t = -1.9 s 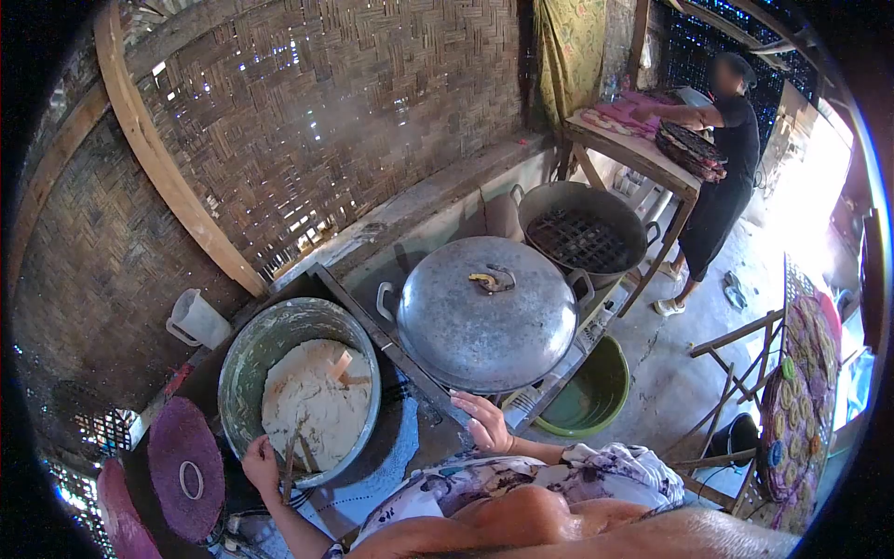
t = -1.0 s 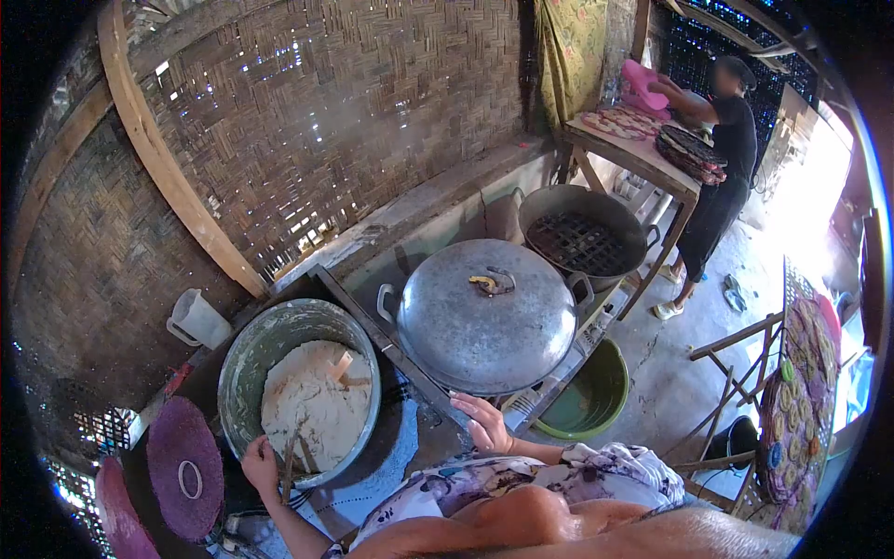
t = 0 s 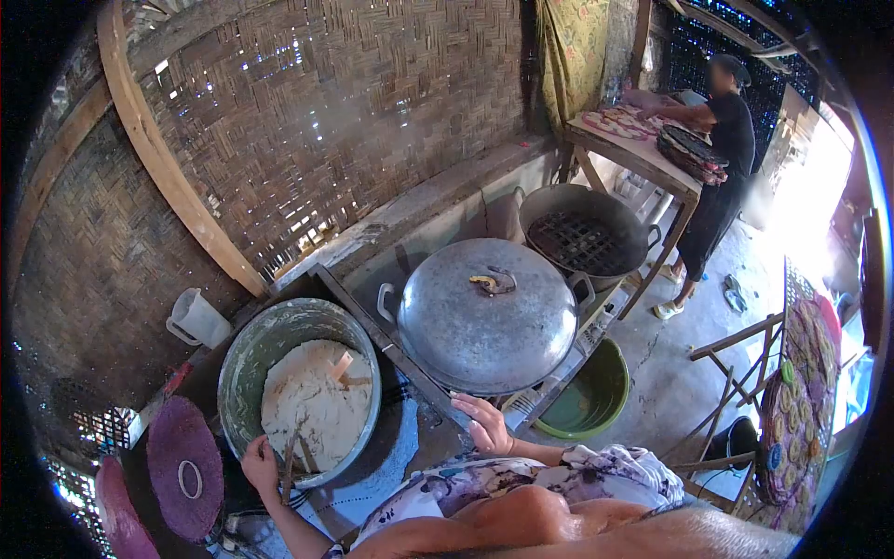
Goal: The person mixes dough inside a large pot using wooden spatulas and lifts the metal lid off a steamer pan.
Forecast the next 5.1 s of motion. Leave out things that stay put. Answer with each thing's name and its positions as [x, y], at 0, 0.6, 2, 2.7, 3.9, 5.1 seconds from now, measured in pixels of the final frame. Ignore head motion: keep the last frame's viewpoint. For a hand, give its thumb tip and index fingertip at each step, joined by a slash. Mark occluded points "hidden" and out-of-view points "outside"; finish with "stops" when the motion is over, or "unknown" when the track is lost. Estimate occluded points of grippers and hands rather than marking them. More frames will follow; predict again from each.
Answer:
large round metal steamer lid: [487, 316] [487, 316] [487, 316] [484, 315] [387, 265] [348, 290]
right hand: [473, 424]/[457, 402] [472, 424]/[458, 402] [472, 381]/[470, 351] [483, 267]/[493, 271] [380, 210]/[382, 203] [327, 337]/[302, 312]

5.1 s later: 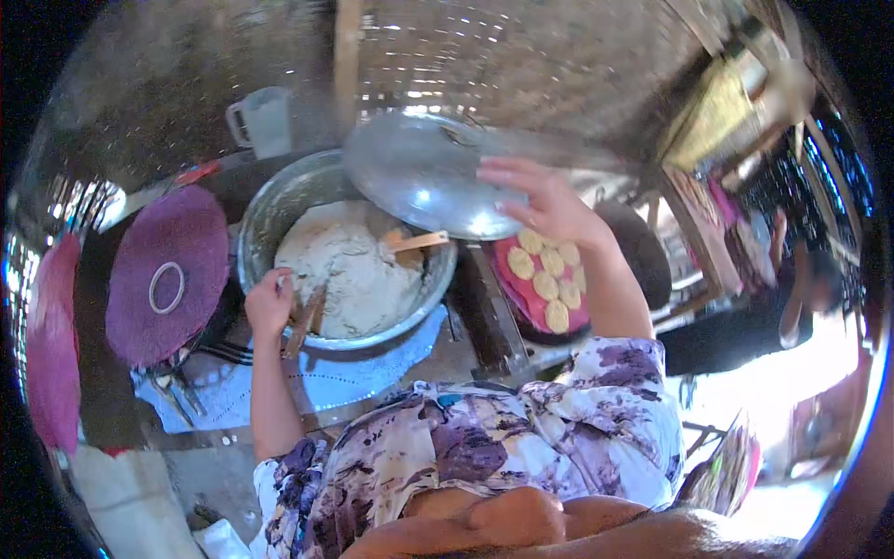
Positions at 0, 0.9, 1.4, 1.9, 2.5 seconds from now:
left hand: [288, 279]/[286, 273] [285, 279]/[282, 272] [273, 278]/[272, 266] [231, 281]/[234, 267] [178, 341]/[193, 342]
right hand: [503, 208]/[490, 172] [498, 373]/[513, 351] [500, 369]/[504, 354] stops

